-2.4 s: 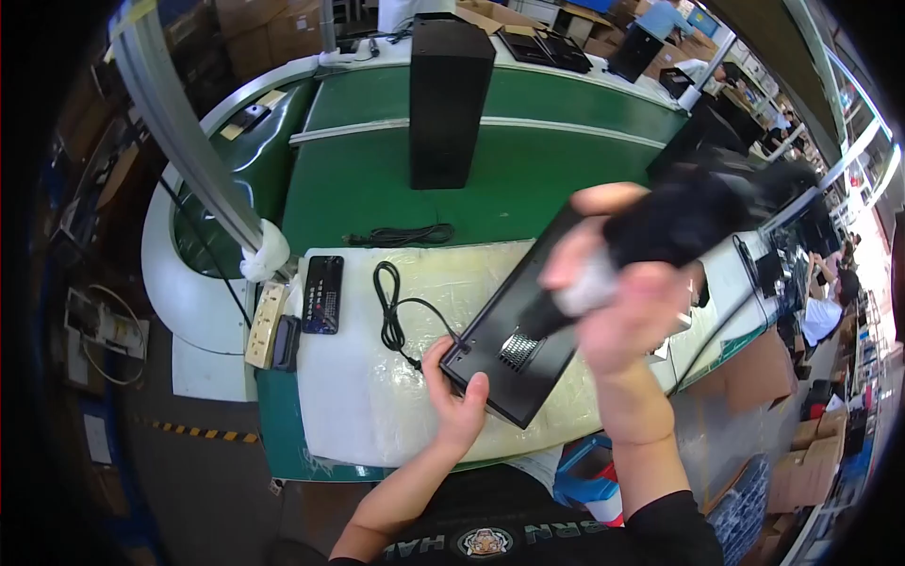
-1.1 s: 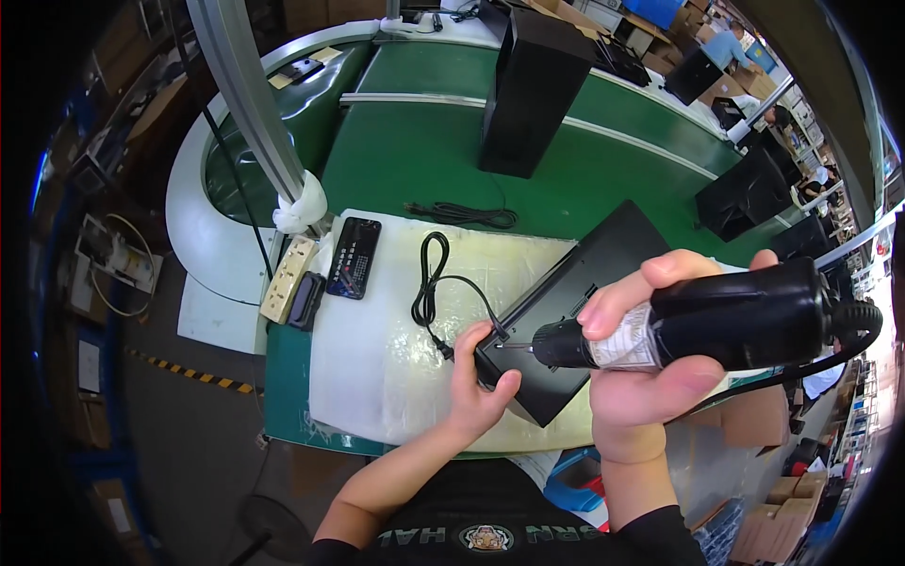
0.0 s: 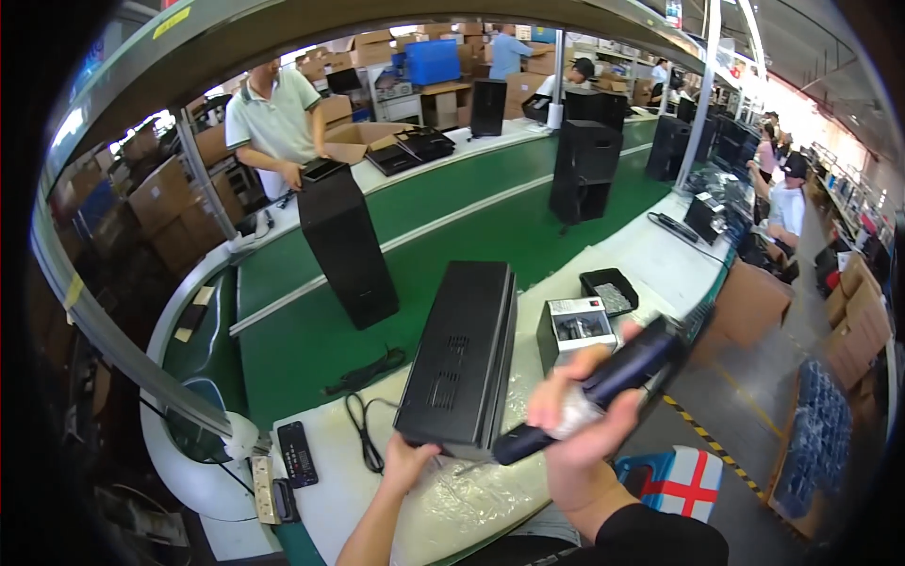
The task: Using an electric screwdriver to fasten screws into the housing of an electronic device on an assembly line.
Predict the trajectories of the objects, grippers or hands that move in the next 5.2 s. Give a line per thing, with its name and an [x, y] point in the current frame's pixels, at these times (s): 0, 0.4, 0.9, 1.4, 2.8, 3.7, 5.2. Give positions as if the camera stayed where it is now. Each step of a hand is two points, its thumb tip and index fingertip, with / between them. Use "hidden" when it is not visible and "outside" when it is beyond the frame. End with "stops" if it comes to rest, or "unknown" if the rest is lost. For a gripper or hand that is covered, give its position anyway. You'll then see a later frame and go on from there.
black electric screwdriver: [591, 392] [630, 372] [609, 340] [604, 332] [624, 351] [487, 350] [625, 353]
black device housing with power cord: [460, 357] [480, 258] [465, 194] [470, 207] stops
black device housing with power cord: [346, 252] [346, 252] [346, 252] [348, 244] [416, 514] [445, 504] [429, 497]
left hand: [440, 451]/[426, 429] [450, 269]/[467, 277] [442, 170]/[457, 200] [323, 181]/[302, 187] [295, 494]/[324, 506] [459, 465]/[433, 422] [381, 498]/[359, 467]
right hand: [652, 401]/[628, 318] [679, 361]/[665, 319] [646, 324]/[633, 295] [639, 315]/[629, 288] [614, 352]/[648, 328] [474, 378]/[518, 270] [643, 336]/[657, 303]

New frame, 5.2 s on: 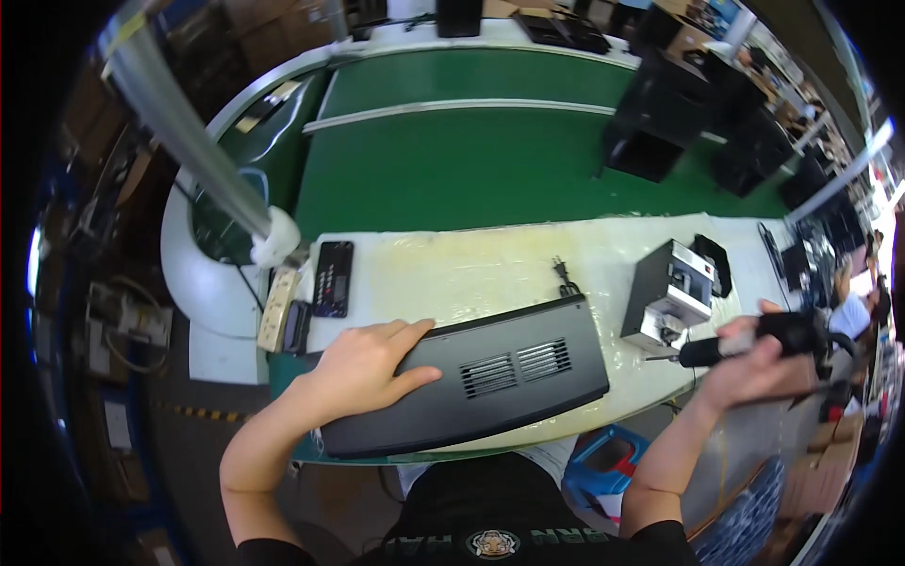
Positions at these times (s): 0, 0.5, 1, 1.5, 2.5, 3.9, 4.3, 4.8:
black electric screwdriver: [749, 340] [548, 319] [479, 303] [462, 251] [737, 317] hidden [896, 251] [744, 322]
black device housing with power cord: [460, 379] [441, 392] [439, 393] [442, 391] [359, 379] [565, 365] [585, 378] [530, 365]
left hand: [436, 371]/[423, 323] [441, 369]/[429, 324] [441, 371]/[424, 332] [435, 373]/[422, 327] [152, 302]/[189, 307] [672, 310]/[619, 275] [647, 344]/[630, 253] [402, 310]/[446, 279]
right hand: [781, 336]/[791, 314] [544, 440]/[664, 183] [423, 347]/[464, 185] [379, 341]/[431, 220] [742, 311]/[760, 301] unknown

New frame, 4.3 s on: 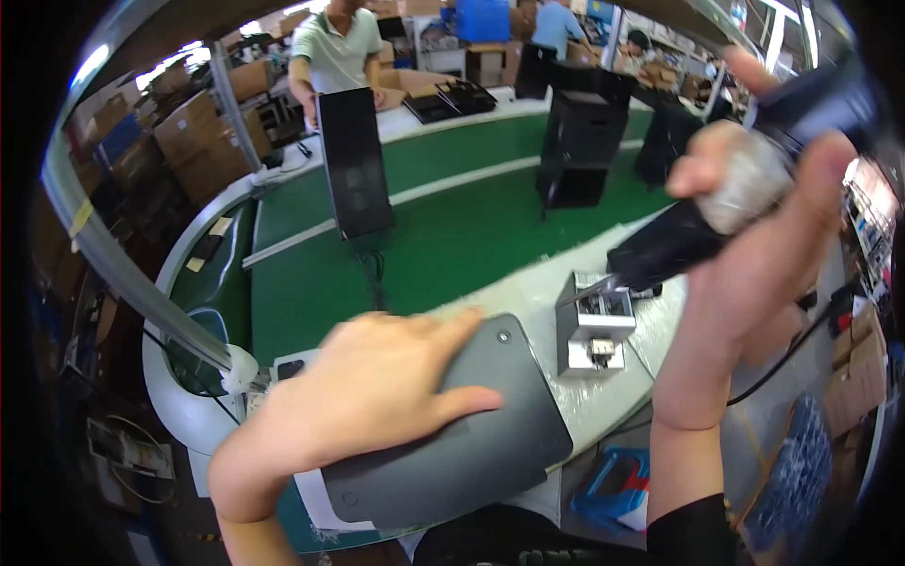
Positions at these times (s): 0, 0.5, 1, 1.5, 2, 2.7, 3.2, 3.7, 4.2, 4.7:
black electric screwdriver: [742, 184] [665, 319] [714, 358] [455, 321] [386, 332] [344, 336] [680, 317] [637, 350] [328, 387] [292, 379]
black device housing with power cord: [445, 432] [433, 430] [435, 436] [425, 449] [414, 452] [434, 443] [435, 429] [443, 397] [427, 409] [422, 430]
left hand: [491, 393]/[465, 323] [306, 408]/[344, 380] [437, 367]/[428, 376] [408, 432]/[392, 401] [415, 431]/[401, 398] [406, 444]/[391, 416] [329, 478]/[313, 448] [389, 450]/[359, 426] [400, 450]/[367, 429] [402, 450]/[370, 429]
right hand: [846, 145]/[745, 71] [659, 320]/[686, 303] [749, 357]/[729, 317] [443, 350]/[486, 220] [362, 362]/[412, 239] [325, 389]/[350, 294] [675, 313]/[707, 298] [677, 338]/[666, 291] [310, 420]/[334, 318] [271, 420]/[298, 332]

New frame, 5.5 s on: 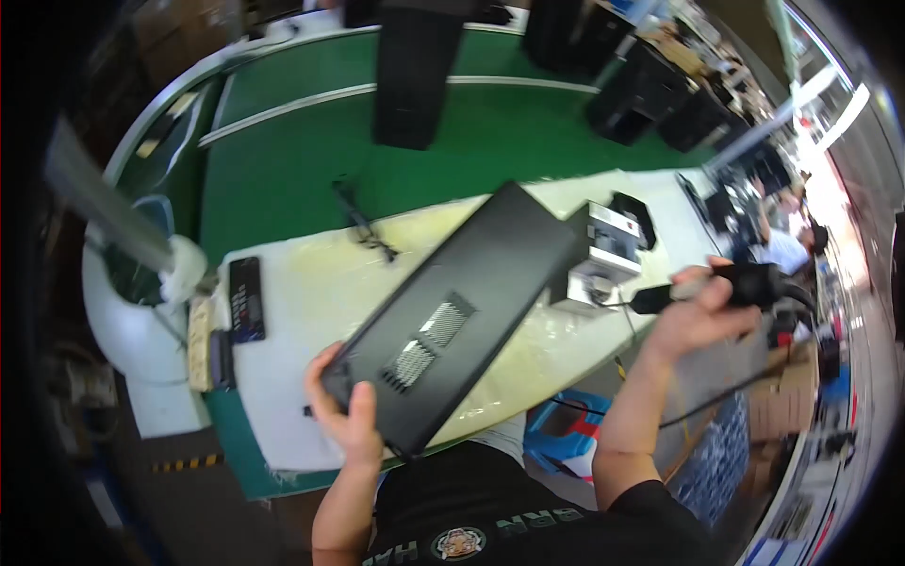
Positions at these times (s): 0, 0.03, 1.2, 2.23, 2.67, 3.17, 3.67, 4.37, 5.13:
black electric screwdriver: [707, 289] [704, 287] [344, 365] [354, 267] [753, 313] [627, 257] [628, 225] [667, 237] [703, 292]
black device housing with power cord: [450, 318] [448, 313] [447, 332] [436, 360] [440, 316] [274, 162] [272, 109] [358, 77] [358, 77]
black device housing with power cord: [417, 74] [417, 74] [417, 74] [417, 74] [417, 74] [417, 74] [417, 74] [473, 60] [411, 216]
left hand: [369, 386]/[331, 351] [369, 385]/[332, 350] [397, 379]/[358, 347] [372, 402]/[347, 354] [403, 421]/[372, 367] [224, 230]/[244, 201] [226, 74]/[243, 104] outside [220, 251]/[248, 242]
right hand: [728, 276]/[747, 267] [717, 277]/[747, 273] [335, 470]/[335, 260] [313, 387]/[332, 207] [799, 317]/[799, 270] [667, 253]/[642, 233] [657, 222]/[652, 199] [682, 245]/[681, 227] [723, 300]/[726, 283]

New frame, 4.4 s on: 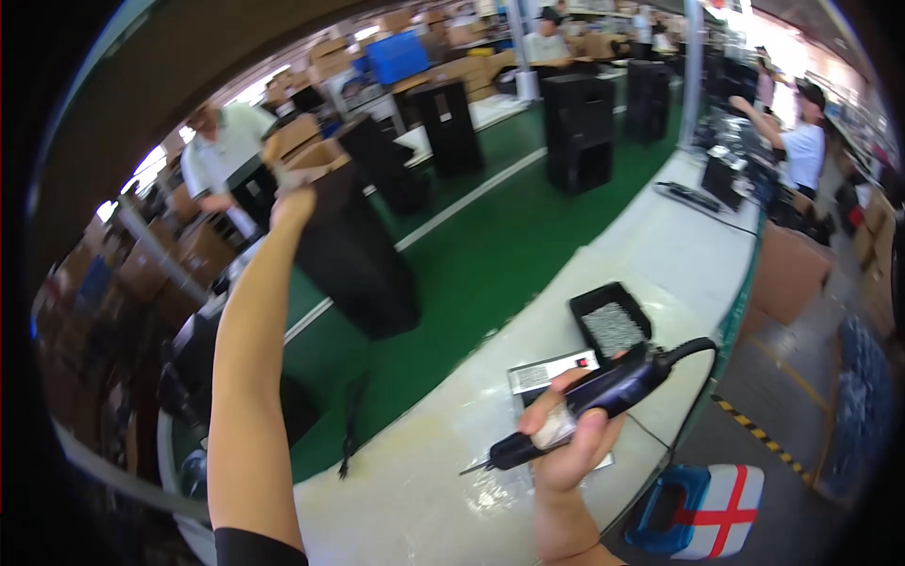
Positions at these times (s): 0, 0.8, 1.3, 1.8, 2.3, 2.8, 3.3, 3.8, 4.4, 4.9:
black electric screwdriver: [580, 406] [662, 463] [677, 454] [610, 556] outside [330, 530] [652, 446] outside outside outside
black device housing with power cord: [353, 252] [335, 467] outside outside outside outside outside outside outside outside
left hand: [285, 187]/[276, 193] [225, 525]/[243, 513] outside [254, 562]/outside outside/[371, 552] outside/[365, 555] outside/[358, 545] outside stops
right hand: [598, 418]/[614, 354] [696, 467]/[715, 407] [671, 452]/[725, 418] outside/[702, 497] outside/[335, 525] [305, 555]/[324, 492] [637, 448]/[694, 404] outside unknown

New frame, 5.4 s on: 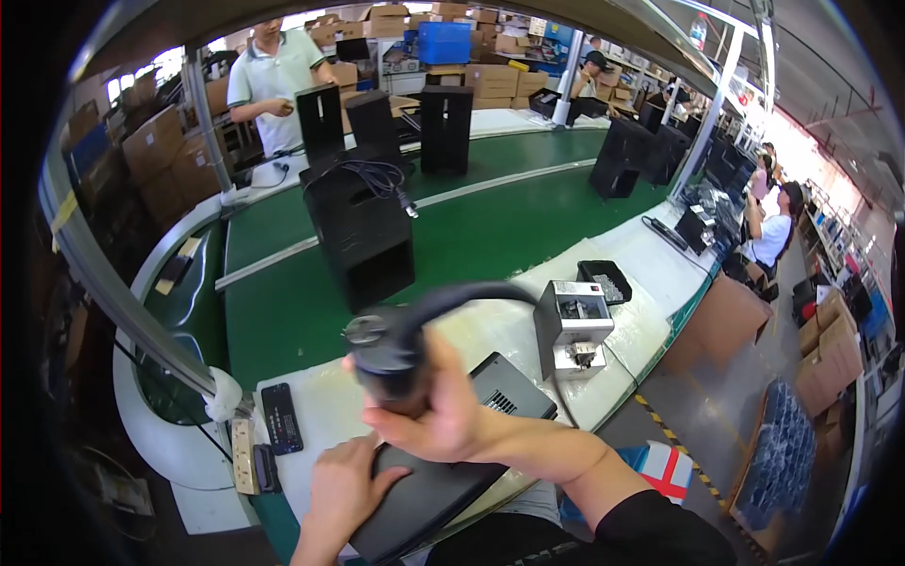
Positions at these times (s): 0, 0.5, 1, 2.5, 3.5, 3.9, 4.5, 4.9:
black electric screwdriver: [389, 365] [649, 304] [691, 254] [636, 111] [667, 118] [676, 115] [593, 104] [570, 101]
black device housing with power cord: [445, 467] [411, 464] [474, 400] [490, 389] [482, 392] [484, 395] [484, 396] [489, 389]
left hand: [397, 471]/[366, 443] [282, 494]/[274, 498] [523, 335]/[489, 296] [525, 312]/[517, 295] [512, 314]/[506, 301] [520, 324]/[507, 309] [532, 333]/[495, 290] [538, 326]/[502, 287]
right hand: [375, 415]/[394, 317] [640, 300]/[669, 286] [709, 240]/[711, 215] [674, 71]/[640, 60] [715, 84]/[664, 63] [720, 76]/[670, 55] [593, 71]/[596, 58] [567, 78]/[565, 58]

